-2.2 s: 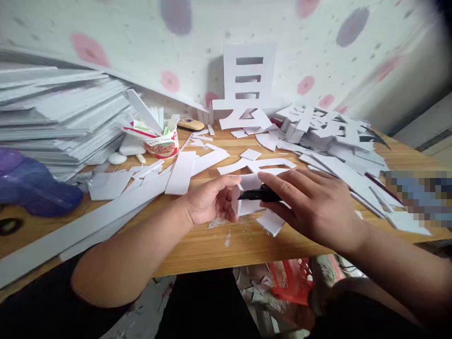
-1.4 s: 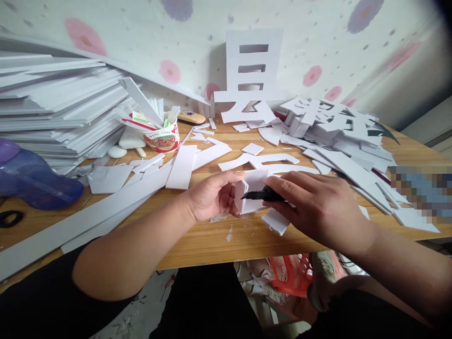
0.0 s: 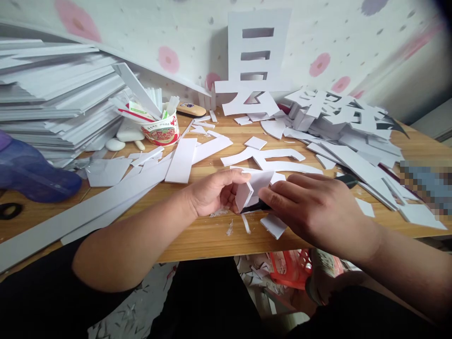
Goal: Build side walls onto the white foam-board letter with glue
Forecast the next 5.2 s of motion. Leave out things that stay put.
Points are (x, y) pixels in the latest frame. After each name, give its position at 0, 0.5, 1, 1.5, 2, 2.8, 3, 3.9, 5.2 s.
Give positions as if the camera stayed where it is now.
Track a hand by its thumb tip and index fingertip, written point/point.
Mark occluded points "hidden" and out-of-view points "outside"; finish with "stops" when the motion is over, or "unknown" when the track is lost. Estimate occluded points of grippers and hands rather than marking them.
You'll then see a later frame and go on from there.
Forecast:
black utility knife: (275, 202) (286, 204) (277, 204) (276, 199) (278, 201) (290, 184) (301, 186) (281, 207) (285, 205)
left hand: (250, 177)/(254, 184) (247, 172)/(252, 186) (246, 170)/(255, 183) (246, 173)/(255, 186) (250, 177)/(258, 181) (259, 190)/(258, 188) (254, 177)/(259, 187) (252, 176)/(260, 188) (250, 175)/(255, 190)
right hand: (275, 201)/(265, 197) (292, 194)/(280, 195) (269, 209)/(270, 200) (265, 205)/(274, 201) (266, 208)/(275, 204) (277, 195)/(281, 183) (281, 199)/(285, 184) (270, 214)/(280, 209) (273, 210)/(279, 203)

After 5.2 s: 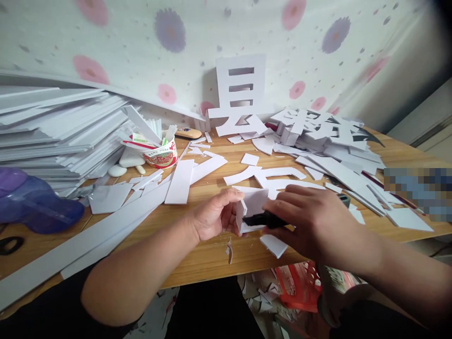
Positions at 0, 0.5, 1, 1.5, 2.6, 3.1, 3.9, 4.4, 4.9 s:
black utility knife: (275, 219) (270, 217) (274, 215) (283, 197) (270, 200) (386, 141) outside outside outside
left hand: (243, 193)/(250, 206) (244, 193)/(251, 202) (244, 194)/(250, 205) (245, 195)/(249, 202) (245, 196)/(243, 198) (250, 199)/(239, 204) (224, 177)/(218, 182) unknown
right hand: (266, 225)/(271, 218) (265, 223)/(271, 222) (265, 220)/(271, 217) (268, 207)/(271, 193) (263, 204)/(265, 197) (354, 147)/(355, 151) (428, 215)/(451, 213) outside (434, 218)/(427, 217)

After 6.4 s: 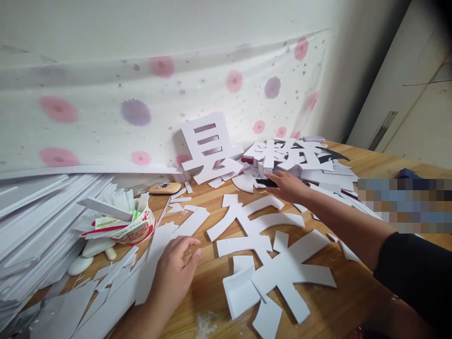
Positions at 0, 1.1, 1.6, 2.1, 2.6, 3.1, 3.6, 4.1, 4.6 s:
black utility knife: (268, 183) (269, 196) stops
rectangular white foam-board strip: (155, 256) (155, 256) (155, 256) (163, 261) (167, 247) (198, 334) (291, 260) (284, 270) (277, 280)
tapered white foam-board offcut: hidden (350, 198) (345, 197) (337, 196) hidden hidden hidden hidden hidden
left hand: (197, 249)/(198, 245) (202, 246)/(200, 240) (196, 243)/(197, 238) (179, 253)/(173, 236) (175, 253)/(173, 228) (212, 311)/(226, 275) (211, 269)/(213, 275) (237, 296)/(228, 261) (241, 286)/(233, 269)
right hand: (268, 187)/(266, 175) (361, 197)/(369, 202) unknown

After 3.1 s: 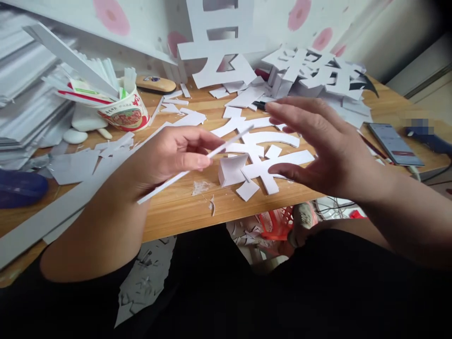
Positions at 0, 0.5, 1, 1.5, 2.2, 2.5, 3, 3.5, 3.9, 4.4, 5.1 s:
rectangular white foam-board strip: (198, 162) (286, 145) (274, 155) (263, 163) (254, 170) (259, 165) (261, 176) (257, 171) stops
left hand: (210, 158)/(224, 143) (209, 141)/(209, 149) (227, 170)/(221, 153) (232, 163)/(225, 159) (231, 160)/(225, 168) (232, 156)/(229, 170) (226, 147)/(227, 168) (226, 151)/(224, 171) (226, 157)/(229, 167) (226, 157)/(228, 165) (230, 156)/(231, 162)
right hand: (274, 169)/(267, 111) (319, 142)/(313, 138) unknown

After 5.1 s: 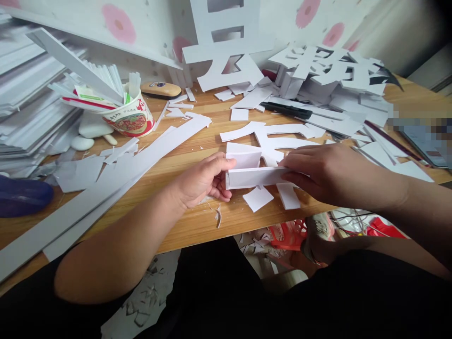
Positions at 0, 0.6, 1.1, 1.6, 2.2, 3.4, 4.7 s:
rectangular white foam-board strip: (267, 176) (267, 181) (265, 178) (282, 169) (287, 174) (270, 179) (265, 179)
left hand: (238, 161)/(239, 167) (243, 166)/(241, 171) (245, 163)/(240, 170) (236, 155)/(234, 173) (238, 156)/(237, 173) (244, 161)/(237, 173) (247, 165)/(244, 170)
right hand: (287, 175)/(298, 181) (288, 182)/(296, 186) (283, 181)/(289, 185) (313, 172)/(296, 168) (306, 177)/(295, 155) (289, 178)/(290, 179) (290, 178)/(289, 182)

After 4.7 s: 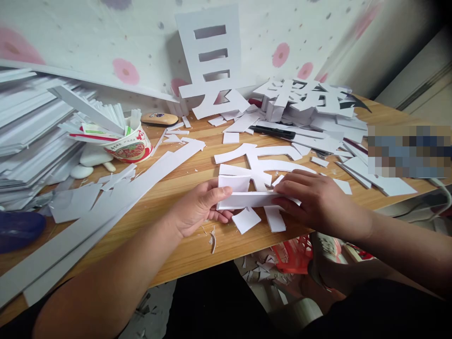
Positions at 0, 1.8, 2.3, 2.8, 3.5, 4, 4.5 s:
black utility knife: (273, 132) (273, 132) (273, 132) (272, 128) (323, 141) (325, 143) hidden
rectangular white foam-board strip: (256, 200) (263, 196) (256, 196) (250, 196) (258, 198) (259, 196) (240, 200)
right hand: (279, 198)/(279, 201) (293, 184)/(283, 161) (360, 139)/(360, 137) (281, 138)/(279, 130) (327, 114)/(325, 116) (309, 154)/(305, 148) unknown

